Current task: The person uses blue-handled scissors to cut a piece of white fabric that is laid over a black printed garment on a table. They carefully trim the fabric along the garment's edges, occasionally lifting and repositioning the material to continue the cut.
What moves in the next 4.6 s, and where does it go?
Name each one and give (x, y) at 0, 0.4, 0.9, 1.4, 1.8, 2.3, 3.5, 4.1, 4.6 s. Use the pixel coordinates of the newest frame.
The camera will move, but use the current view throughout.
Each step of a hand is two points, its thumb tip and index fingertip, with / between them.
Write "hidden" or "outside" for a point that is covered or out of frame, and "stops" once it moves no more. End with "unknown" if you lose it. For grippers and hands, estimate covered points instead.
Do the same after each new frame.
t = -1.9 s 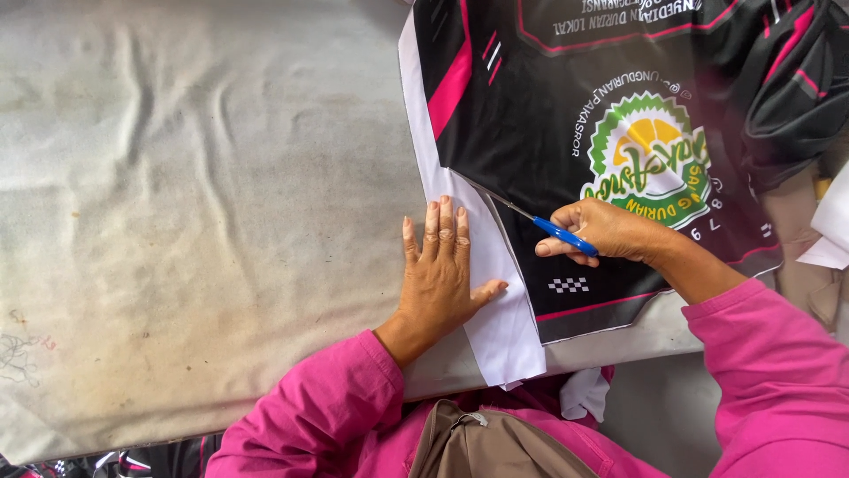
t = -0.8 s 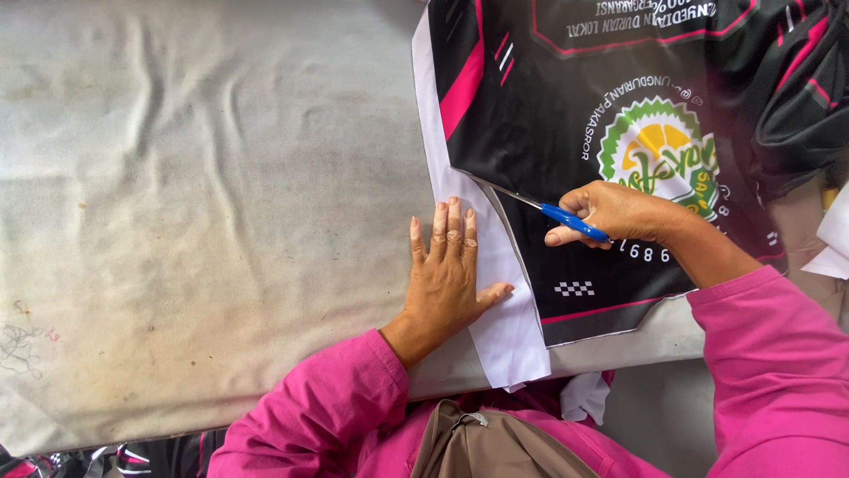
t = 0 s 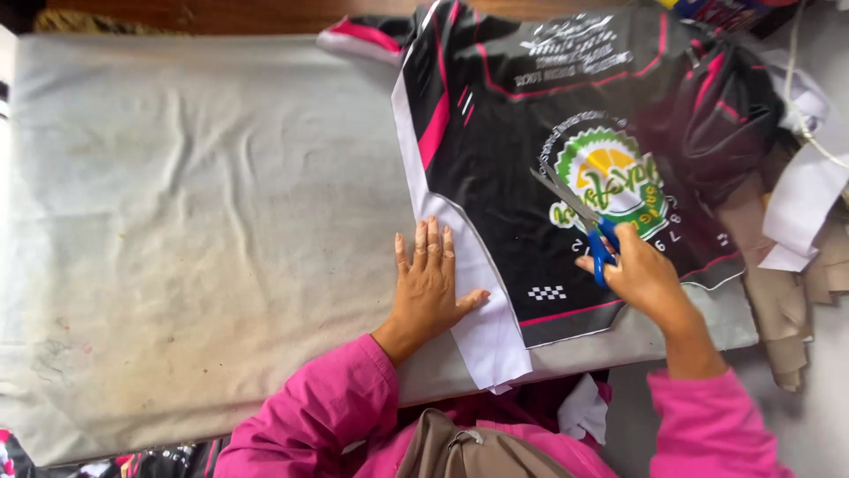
blue-handled scissors: (588, 223) (627, 251) (624, 251) (654, 276) (730, 351) (724, 301) (678, 77) (713, 357) (658, 370)
black printed garment: (577, 153) (577, 153) (581, 163) (599, 196) (637, 217) (615, 207) (607, 162) (597, 170) (621, 220)
white fabric strip: (444, 219) (444, 219) (457, 226) (463, 263) (524, 343) (479, 295) (504, 235) (459, 217) (482, 214)
left hand: (491, 294)/(448, 230) (501, 297)/(468, 236) (498, 296)/(491, 254) (511, 339)/(515, 304) (561, 467)/(570, 431) (455, 161)/(418, 149) (453, 114)/(431, 72) (398, 29)/(387, 8) (518, 304)/(531, 257)
right hand: (581, 264)/(610, 249) (633, 269)/(644, 270) (624, 267)/(643, 268) (668, 295)/(678, 294) (727, 368)/(747, 360) (691, 309)/(709, 310) (657, 86)/(674, 88) (682, 368)/(690, 355) (627, 392)/(628, 383)

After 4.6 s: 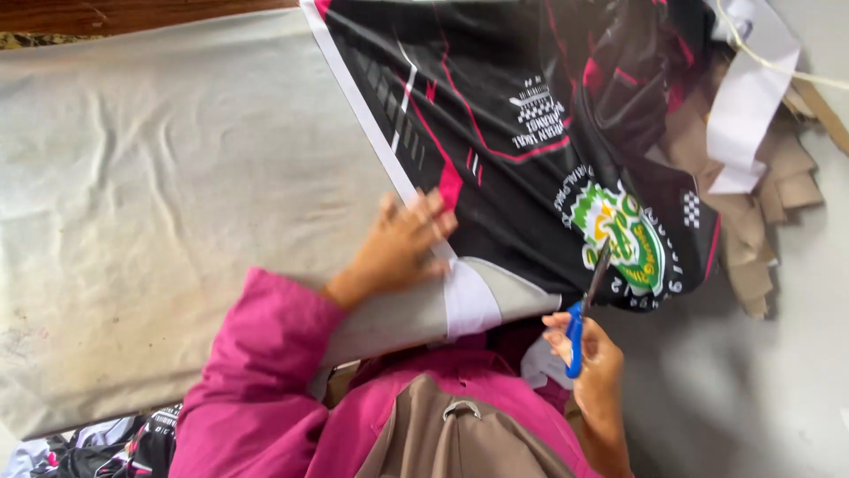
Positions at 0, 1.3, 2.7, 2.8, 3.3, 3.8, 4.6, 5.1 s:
blue-handled scissors: (581, 308) (515, 343) (545, 385) (545, 380) (596, 315) (671, 346) (543, 389) (533, 381)
black printed garment: (537, 126) (537, 126) (537, 126) (537, 126) (543, 185) (542, 196) stops
white fabric strip: (395, 173) (434, 257) (461, 293) (465, 294) (434, 250) (434, 250) (446, 271) (442, 269)
left hand: (441, 258)/(447, 209) (453, 310)/(439, 306) (459, 299)/(449, 261) (467, 302)/(452, 262) (478, 315)/(474, 274) (477, 313)/(474, 272) (476, 338)/(483, 327) (471, 336)/(480, 324)
right hand: (551, 333)/(553, 324) (488, 367)/(498, 359) (526, 410)/(535, 399) (523, 406)/(534, 396) (561, 309)/(579, 320) (632, 345)/(645, 348) (541, 423)/(550, 429) (529, 411)/(538, 417)

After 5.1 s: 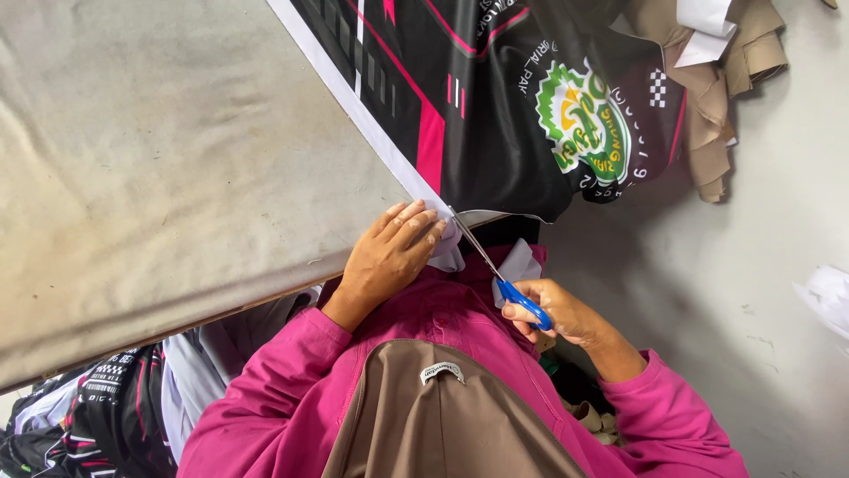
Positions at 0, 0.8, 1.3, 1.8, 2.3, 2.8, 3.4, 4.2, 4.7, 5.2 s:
blue-handled scissors: (504, 283) (504, 280) (494, 265) (489, 259) (485, 253) (470, 238) (472, 237) (464, 225) (452, 213) (445, 205)
white fabric strip: (395, 162) (393, 162) (383, 158) (380, 158) (378, 157) (371, 157) (371, 153) (351, 105) stops
left hand: (436, 238)/(445, 225) (433, 239)/(441, 223) (429, 237)/(436, 221) (427, 235)/(434, 222) (423, 236)/(432, 223) (419, 235)/(428, 225) (419, 234)/(428, 223) (408, 224)/(421, 212) (405, 228)/(419, 212) (403, 230)/(419, 214)
right hand: (502, 312)/(512, 318) (502, 313)/(511, 313) (491, 295)/(503, 299) (485, 290)/(497, 294) (478, 282)/(496, 290) (464, 266)/(479, 273) (463, 265)/(483, 273) (457, 254)/(475, 261) (446, 242)/(463, 250) (438, 235)/(457, 243)

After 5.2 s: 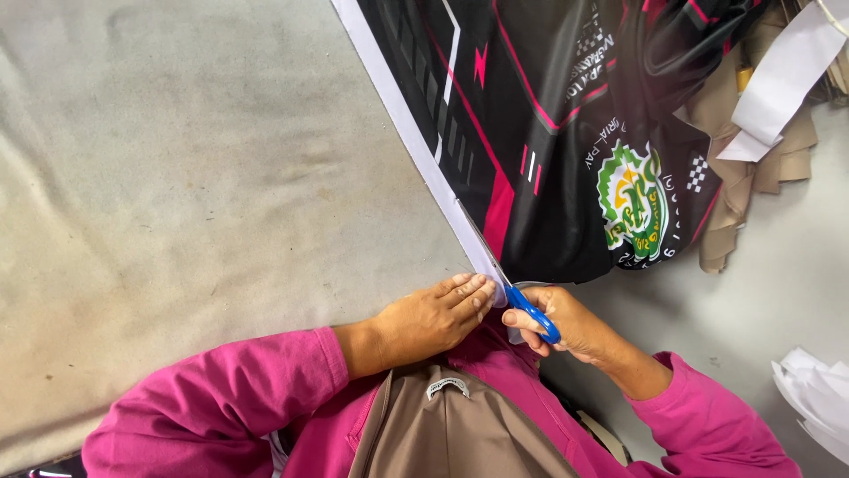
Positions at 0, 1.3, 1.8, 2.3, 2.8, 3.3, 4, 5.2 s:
blue-handled scissors: (508, 285) (494, 266) (487, 250) (484, 244) (473, 226) (469, 225) (456, 204) (441, 178)
white fabric strip: (440, 190) (439, 186) (440, 184) (436, 180) (434, 174) (432, 173) (429, 167) (423, 156)
right hand: (500, 317)/(518, 327) (487, 295)/(501, 306) (482, 279)/(496, 293) (476, 272)/(488, 287) (470, 251)/(479, 267) (463, 251)/(474, 268) (452, 225)/(460, 246) (434, 196)/(446, 220)

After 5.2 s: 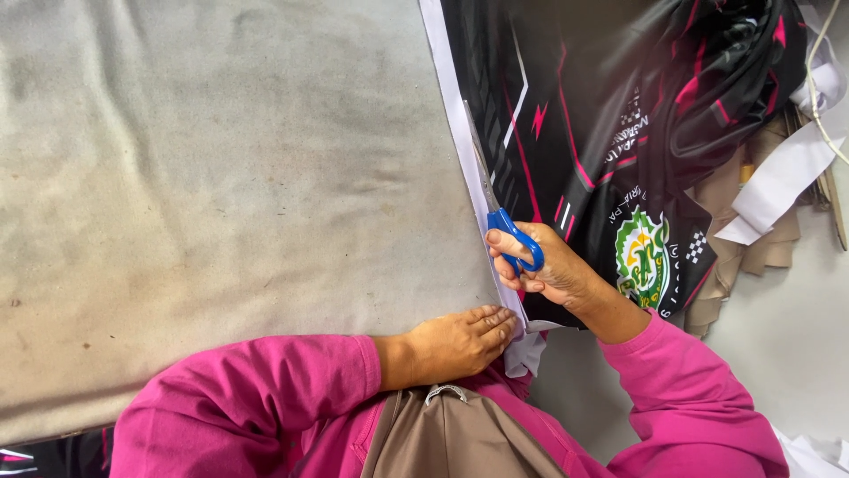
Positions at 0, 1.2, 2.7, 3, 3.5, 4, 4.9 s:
blue-handled scissors: (495, 212) (489, 194) (482, 166) (481, 161) (477, 147) (473, 133) (630, 295)
white fabric strip: (475, 189) (471, 176) (470, 172) (469, 171) (470, 169) (470, 168) (493, 190)
left hand: (494, 346)/(510, 334) (494, 346)/(509, 336) (498, 346)/(508, 335) (497, 346)/(509, 335) (493, 347)/(512, 333) (491, 348)/(515, 331) (522, 311)/(529, 292)
right hand: (488, 228)/(491, 251) (482, 209)/(485, 236) (472, 184)/(478, 211) (471, 178)/(477, 205) (468, 167)/(474, 194) (464, 154)/(471, 181) (591, 313)/(609, 306)

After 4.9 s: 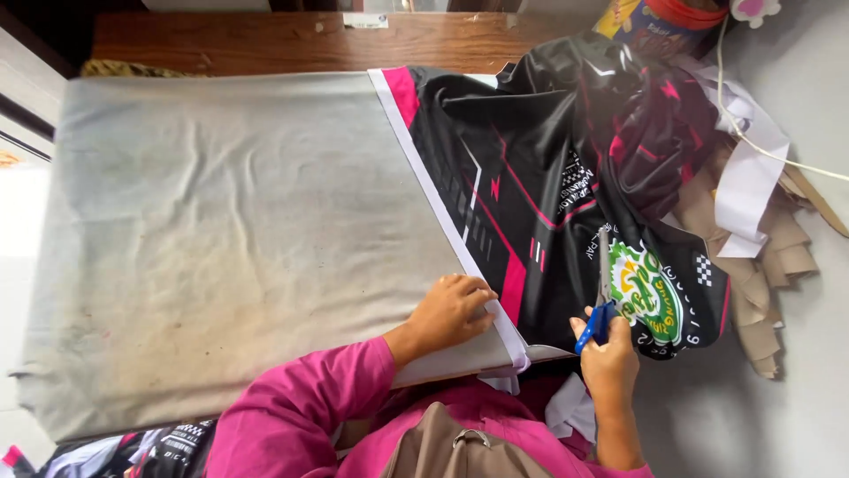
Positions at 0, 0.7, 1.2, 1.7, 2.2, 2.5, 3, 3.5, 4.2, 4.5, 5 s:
blue-handled scissors: (602, 303) (647, 322) (741, 405) (607, 380) (515, 327) (493, 335) (513, 363) (536, 365) (511, 338) (510, 338) (505, 329)
black printed garment: (570, 193) (582, 211) (598, 234) (600, 222) (597, 229) (595, 226) (584, 222) stops
white fabric strip: (448, 228) (476, 274) (504, 307) (495, 300) (484, 281) (472, 287) (459, 285) (463, 296) (466, 312) stops
left hand: (493, 318)/(496, 302) (531, 392)/(526, 387) (574, 463)/(570, 456) (444, 207)/(432, 202) (432, 211)/(423, 213) (422, 216)/(417, 209) (400, 219)/(394, 207) (451, 282)/(459, 278) (458, 311)/(463, 294) stops
right hand: (571, 324)/(589, 318) (617, 340)/(631, 338) (697, 409)/(709, 412) (577, 396)/(593, 386) (522, 359)/(533, 342) (503, 365)/(513, 350) (506, 394)/(513, 389) (538, 395)/(539, 404) (515, 358)/(523, 372) (513, 359)/(524, 370) (507, 351)/(520, 362)

